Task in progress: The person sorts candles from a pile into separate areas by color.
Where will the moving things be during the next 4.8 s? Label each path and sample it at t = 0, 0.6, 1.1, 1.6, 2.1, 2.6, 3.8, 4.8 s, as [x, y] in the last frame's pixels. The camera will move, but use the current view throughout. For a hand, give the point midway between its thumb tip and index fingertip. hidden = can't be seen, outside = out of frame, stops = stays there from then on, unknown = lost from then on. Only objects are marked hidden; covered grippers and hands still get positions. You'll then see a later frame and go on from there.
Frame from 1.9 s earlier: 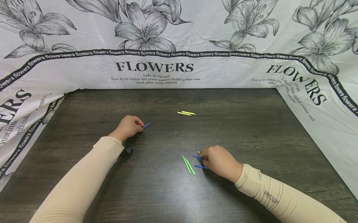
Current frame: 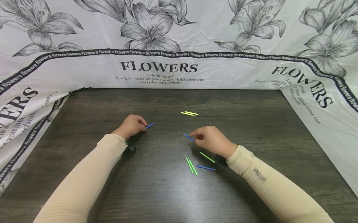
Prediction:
blue candle: [191, 138] [181, 130] [172, 126] [164, 126] [157, 127] [152, 126] [150, 128] [150, 128]
right hand: [192, 140] [183, 132] [173, 127] [165, 127] [159, 127] [155, 126] [152, 126] [151, 126]

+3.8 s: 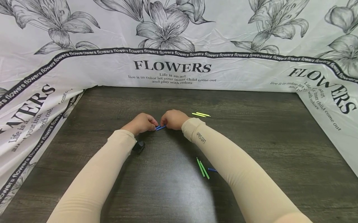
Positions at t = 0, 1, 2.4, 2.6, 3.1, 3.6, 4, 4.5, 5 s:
left hand: [153, 128] [154, 128] [155, 127] [153, 125] [159, 124] [173, 133] [184, 147] [195, 164] [199, 169]
right hand: [163, 126] [163, 126] [173, 125] [177, 125] [187, 130] [195, 137] [201, 145] [206, 155] [211, 162]

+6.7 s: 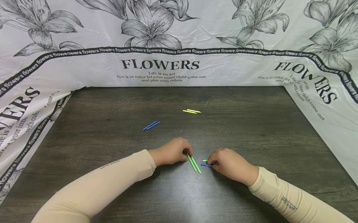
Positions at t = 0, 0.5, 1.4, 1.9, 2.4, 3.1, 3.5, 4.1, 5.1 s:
blue candle: [208, 165] [208, 166] [208, 165] [207, 154] [200, 135] [184, 125] [176, 122] [165, 122] [156, 126]
right hand: [211, 168] [211, 167] [212, 167] [210, 156] [203, 137] [185, 126] [177, 122] [168, 122] [159, 124]

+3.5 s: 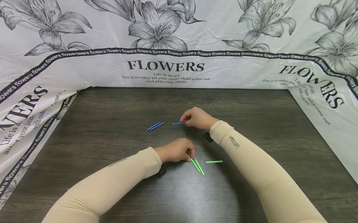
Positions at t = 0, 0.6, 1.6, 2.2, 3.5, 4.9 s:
blue candle: [180, 123] [170, 123] [160, 127] stops
right hand: [182, 123] [172, 123] [163, 125] [162, 125] [162, 125] [184, 117]

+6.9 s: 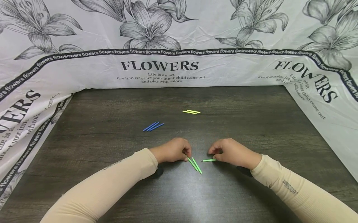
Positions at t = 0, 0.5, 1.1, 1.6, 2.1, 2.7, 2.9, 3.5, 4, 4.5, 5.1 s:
green candle: [210, 160] [210, 160] [211, 162] [211, 161] [211, 161] [212, 161] [212, 160] [215, 154] [221, 147] [229, 138] [234, 132]
right hand: [211, 158] [214, 163] [214, 163] [215, 163] [215, 163] [216, 163] [217, 163] [220, 157] [226, 150] [233, 142] [237, 136]

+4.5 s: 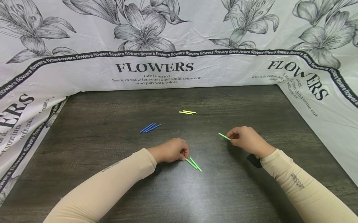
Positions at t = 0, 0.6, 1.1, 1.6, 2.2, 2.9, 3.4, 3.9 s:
green candle: [225, 137] [230, 132] [233, 130] [235, 128] stops
green candle: [191, 163] [191, 163] [191, 163] [191, 163] [191, 164] [192, 164] [193, 162] [198, 150]
left hand: [184, 161] [184, 161] [184, 161] [184, 161] [184, 160] [184, 160] [185, 158] [190, 147]
right hand: [228, 141] [232, 135] [235, 133] [238, 130] stops

